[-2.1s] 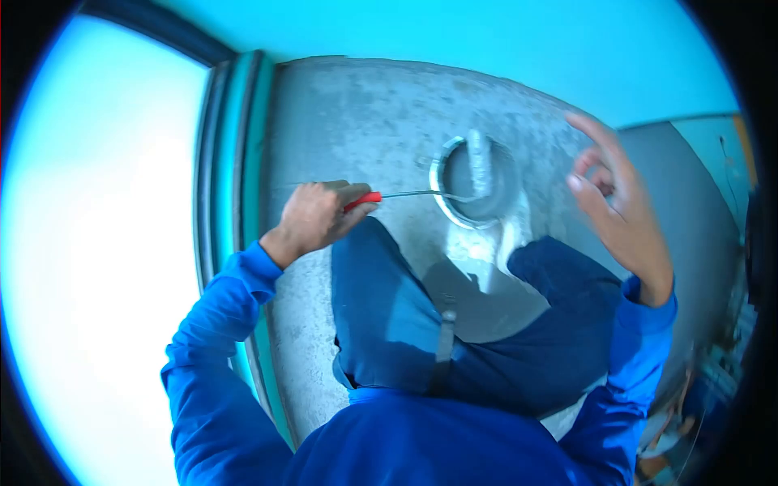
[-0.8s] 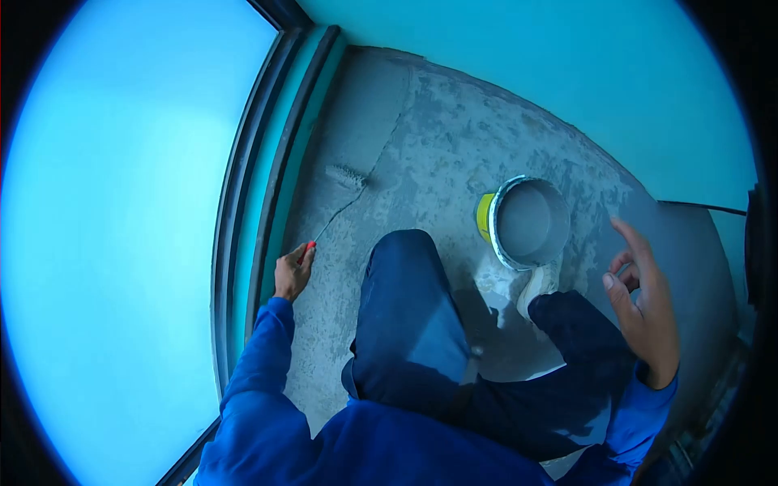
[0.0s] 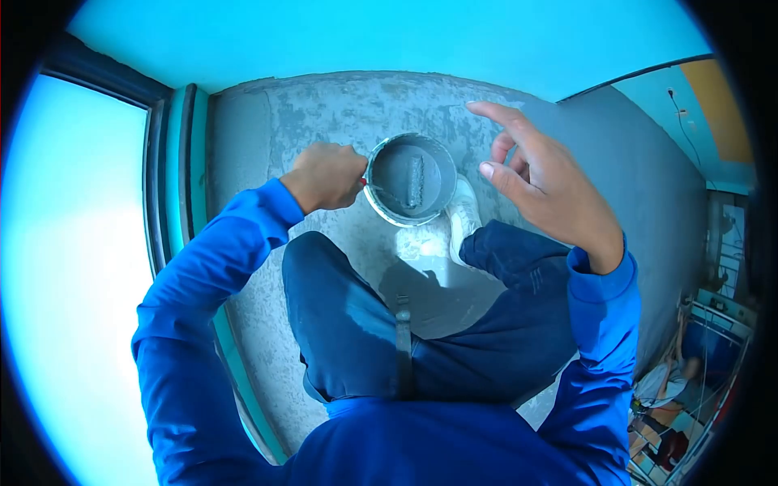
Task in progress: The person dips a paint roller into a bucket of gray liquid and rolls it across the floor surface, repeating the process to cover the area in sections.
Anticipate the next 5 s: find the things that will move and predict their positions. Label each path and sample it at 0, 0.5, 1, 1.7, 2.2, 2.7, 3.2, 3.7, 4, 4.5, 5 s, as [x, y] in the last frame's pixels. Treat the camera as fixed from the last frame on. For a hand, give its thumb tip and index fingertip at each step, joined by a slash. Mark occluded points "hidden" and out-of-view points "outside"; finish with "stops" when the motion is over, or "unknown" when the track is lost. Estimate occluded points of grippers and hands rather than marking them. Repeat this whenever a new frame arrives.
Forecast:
paint roller with red handle: [387, 194] [384, 192] [291, 171] [263, 107] [251, 108] [225, 117] [221, 122] [222, 209] [230, 281] [240, 291] [222, 208]
left hand: [354, 184]/[344, 180] [350, 192]/[338, 189] [250, 214]/[246, 201] [255, 136]/[253, 140] [243, 136]/[241, 144] [217, 139]/[215, 143] [214, 145]/[213, 150] [219, 239]/[220, 242] [230, 316]/[232, 315] [238, 332]/[235, 329] [226, 248]/[225, 249]
right hand: [490, 172]/[479, 110] [491, 174]/[473, 113] [476, 171]/[456, 109] [483, 175]/[475, 124] [487, 182]/[476, 132] [475, 183]/[469, 136] [459, 188]/[453, 140] [417, 188]/[398, 130] [379, 186]/[343, 131] [397, 183]/[356, 127] [429, 181]/[400, 120]

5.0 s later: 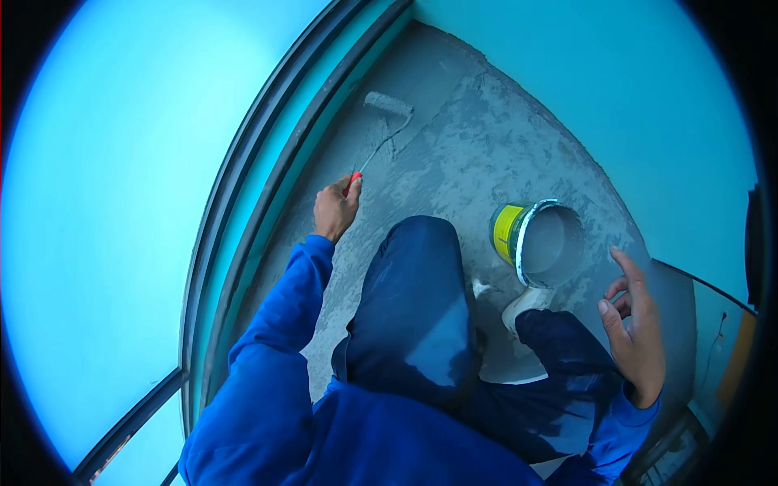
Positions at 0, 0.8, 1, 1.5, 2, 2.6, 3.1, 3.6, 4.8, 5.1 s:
paint roller with red handle: [381, 143] [453, 87] [405, 94] [386, 97] [357, 137] [290, 241] [320, 179] [313, 191] [286, 222] [258, 290]
left hand: [360, 181]/[353, 179] [428, 94]/[421, 91] [377, 110]/[371, 108] [363, 120]/[358, 120] [333, 162]/[329, 162] [268, 272]/[265, 268] [294, 211]/[293, 209] [288, 224]/[287, 222] [261, 256]/[261, 255] [238, 319]/[239, 318]
right hand: [604, 305]/[617, 251] [604, 316]/[617, 268] [602, 314]/[615, 262] unknown

